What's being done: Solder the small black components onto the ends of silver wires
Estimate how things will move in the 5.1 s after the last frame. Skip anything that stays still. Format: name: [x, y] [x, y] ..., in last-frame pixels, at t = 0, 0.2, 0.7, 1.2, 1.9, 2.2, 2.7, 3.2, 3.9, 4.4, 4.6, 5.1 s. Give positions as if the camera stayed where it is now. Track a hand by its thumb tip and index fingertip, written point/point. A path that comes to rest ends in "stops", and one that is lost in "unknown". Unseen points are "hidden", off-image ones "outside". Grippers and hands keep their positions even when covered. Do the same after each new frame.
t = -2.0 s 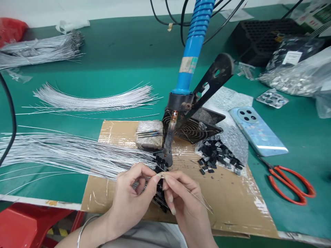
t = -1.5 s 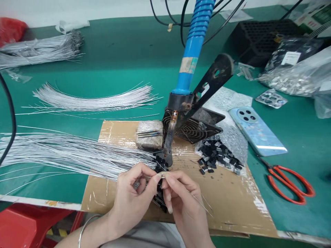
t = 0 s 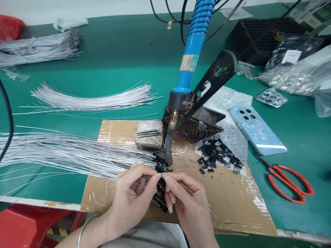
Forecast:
thin solder wire: [191, 193] [191, 193] [192, 193] [195, 191] [193, 192] [193, 193] [217, 202] [238, 209] [236, 205] [201, 197] [197, 198] [193, 197]
small black component: hidden hidden hidden hidden hidden hidden hidden [207, 174] [206, 176] [166, 173] [165, 174] [164, 175]
left hand: [156, 174]/[158, 183] [156, 175]/[159, 184] [155, 175]/[158, 185] [156, 178]/[160, 188] [155, 175]/[158, 186] [155, 176]/[158, 185] [155, 171]/[156, 179] [154, 171]/[158, 174] [153, 169]/[155, 176] [158, 173]/[160, 179] [159, 174]/[161, 181] [159, 175]/[161, 184]
right hand: [166, 177]/[162, 180] [167, 177]/[164, 179] [167, 178]/[164, 180] [168, 181]/[166, 187] [169, 178]/[163, 180] [169, 179]/[165, 182] [189, 178]/[176, 174] [210, 170]/[212, 172] [207, 176]/[209, 176] [170, 169]/[169, 172] [168, 170]/[166, 173] [167, 172]/[166, 176]

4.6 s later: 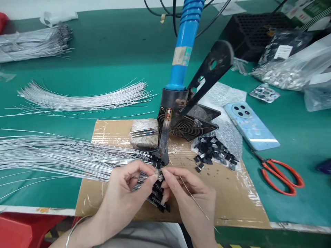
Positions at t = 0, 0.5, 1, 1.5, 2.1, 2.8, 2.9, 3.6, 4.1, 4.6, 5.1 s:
thin solder wire: [193, 198] [190, 197] [189, 197] [177, 179] [193, 197] [198, 192] [198, 192] [196, 191] stops
pair of silver wires: [144, 176] [144, 175] [145, 175] [144, 170] [145, 163] [145, 159] stops
small black component: [161, 175] [160, 176] [160, 177] [160, 168] [162, 162] [162, 158] stops
left hand: [155, 175]/[157, 182] [155, 175]/[157, 185] [157, 174]/[159, 184] [154, 168]/[155, 175] [155, 161]/[156, 167] [155, 156]/[157, 163] stops
right hand: [164, 170]/[162, 174] [163, 172]/[162, 176] [164, 172]/[162, 176] [181, 176]/[176, 166] [175, 172]/[178, 188] [175, 165]/[181, 181] [175, 165]/[181, 181] [174, 166]/[180, 180] stops

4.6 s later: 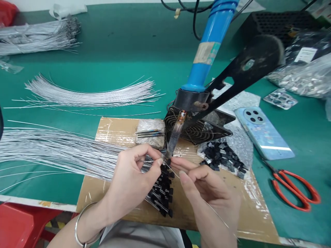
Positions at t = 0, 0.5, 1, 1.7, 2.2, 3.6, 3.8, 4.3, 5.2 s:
thin solder wire: [204, 200] [203, 200] [203, 201] [202, 200] [201, 201] [195, 204] stops
right hand: [181, 170]/[186, 187] [180, 170]/[184, 187] [179, 170]/[184, 187] [179, 171]/[184, 188] [179, 171]/[182, 186] [174, 175]/[178, 187] [174, 175]/[178, 187] [174, 174]/[176, 186] [173, 175]/[175, 184]

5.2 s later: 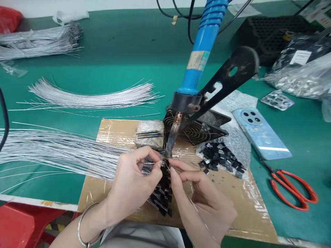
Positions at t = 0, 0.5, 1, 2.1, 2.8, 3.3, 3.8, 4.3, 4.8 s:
thin solder wire: [192, 203] [192, 203] [193, 204] [192, 204] [235, 190] [243, 186] [237, 187] [233, 186] [231, 185]
pair of silver wires: [148, 163] [149, 163] [149, 163] [148, 163] [145, 169] hidden hidden hidden hidden
small black component: [167, 163] [166, 163] [167, 163] [166, 163] [163, 168] hidden hidden hidden hidden
left hand: [159, 163]/[161, 168] [159, 163]/[162, 168] [158, 163]/[161, 169] [159, 163]/[161, 170] [153, 168]/[154, 172] [118, 130]/[123, 123] [117, 106]/[122, 110] [114, 101]/[116, 103] [117, 112]/[120, 115]
right hand: [172, 174]/[174, 183] [171, 174]/[173, 181] [172, 173]/[172, 180] [171, 172]/[171, 180] [245, 180]/[220, 171] [265, 183]/[232, 176] [250, 179]/[227, 178] [239, 174]/[224, 177] [233, 173]/[217, 173]

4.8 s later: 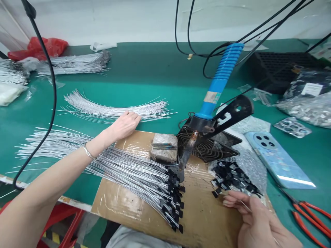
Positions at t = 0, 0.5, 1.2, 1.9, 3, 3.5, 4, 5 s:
thin solder wire: [248, 208] [247, 208] [248, 210] [210, 233] [202, 228] [205, 225] [204, 210] [204, 211]
pair of silver wires: hidden [129, 112] [124, 116] [131, 178] [133, 175] [157, 192] [156, 184] [159, 187]
left hand: [134, 123]/[137, 125] [135, 110]/[134, 114] [132, 114]/[129, 117] [132, 177]/[126, 183] [137, 177]/[141, 173] [167, 193]/[164, 203] [168, 185]/[164, 193] [168, 186]/[165, 196]
right hand: [249, 195]/[232, 194] [249, 195]/[232, 194] [254, 197]/[237, 199] [185, 209]/[176, 213] [173, 198]/[173, 215] [185, 193]/[178, 203] [184, 188]/[174, 187] [178, 189]/[172, 189]

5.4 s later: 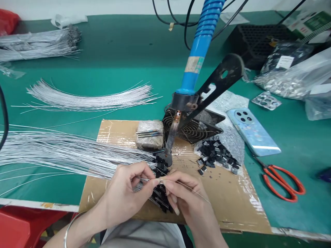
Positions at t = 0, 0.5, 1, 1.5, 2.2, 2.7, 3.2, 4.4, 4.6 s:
thin solder wire: [192, 190] [191, 191] [190, 192] [190, 193] [188, 192] [188, 193] [191, 191] [236, 211] [227, 207]
pair of silver wires: [146, 180] [145, 178] [145, 178] [146, 177] [144, 174] [145, 175] [147, 179] [144, 171] [143, 171]
left hand: [156, 179]/[152, 189] [155, 177]/[153, 188] [152, 175]/[154, 186] [153, 174]/[154, 187] [152, 171]/[153, 182] [152, 173]/[155, 183] [154, 176]/[157, 187] [152, 169]/[155, 172] [153, 169]/[155, 172]
right hand: [165, 179]/[161, 185] [167, 179]/[162, 184] [165, 175]/[161, 182] [167, 175]/[162, 184] [166, 174]/[159, 173] [163, 176]/[159, 178] [167, 178]/[164, 185] [201, 173]/[203, 171] [201, 169]/[201, 171]

